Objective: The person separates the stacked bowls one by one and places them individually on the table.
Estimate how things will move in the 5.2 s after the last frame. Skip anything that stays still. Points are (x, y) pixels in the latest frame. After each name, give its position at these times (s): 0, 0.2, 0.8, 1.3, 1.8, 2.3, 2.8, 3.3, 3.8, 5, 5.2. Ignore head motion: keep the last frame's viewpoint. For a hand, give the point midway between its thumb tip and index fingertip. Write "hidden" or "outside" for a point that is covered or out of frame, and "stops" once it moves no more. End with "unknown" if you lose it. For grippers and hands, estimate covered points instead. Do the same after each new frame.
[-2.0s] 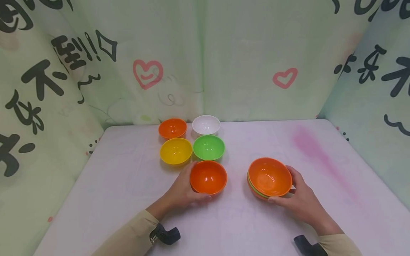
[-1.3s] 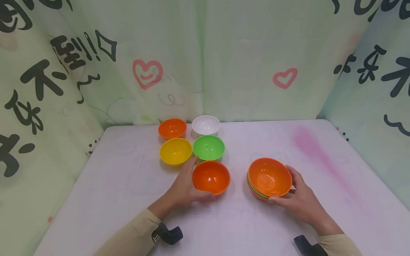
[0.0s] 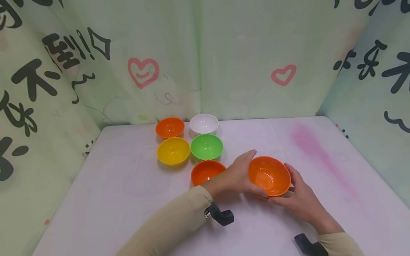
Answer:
orange plastic bowl: (269, 176) (270, 176) (270, 176) (271, 173) (254, 161) (222, 150) (196, 155) (181, 163) (171, 175) (169, 179) (169, 179)
left hand: (267, 169) (269, 172) (270, 174) (270, 171) (252, 158) (223, 149) (199, 154) (187, 162) (176, 174) (176, 178) (175, 178)

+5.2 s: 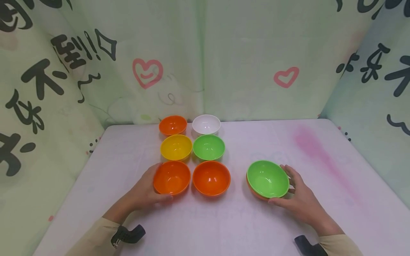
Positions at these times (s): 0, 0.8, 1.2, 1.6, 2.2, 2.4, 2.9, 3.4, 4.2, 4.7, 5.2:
green plastic bowl: (268, 179) (268, 179) (268, 179) (268, 179) (268, 179) (269, 179) (270, 179) (270, 180) (263, 171) (216, 154) (159, 148)
left hand: (177, 177) (216, 168) (251, 173) (266, 174) (266, 175) (268, 177) (270, 177) (270, 177) (260, 169) (218, 153) (163, 148)

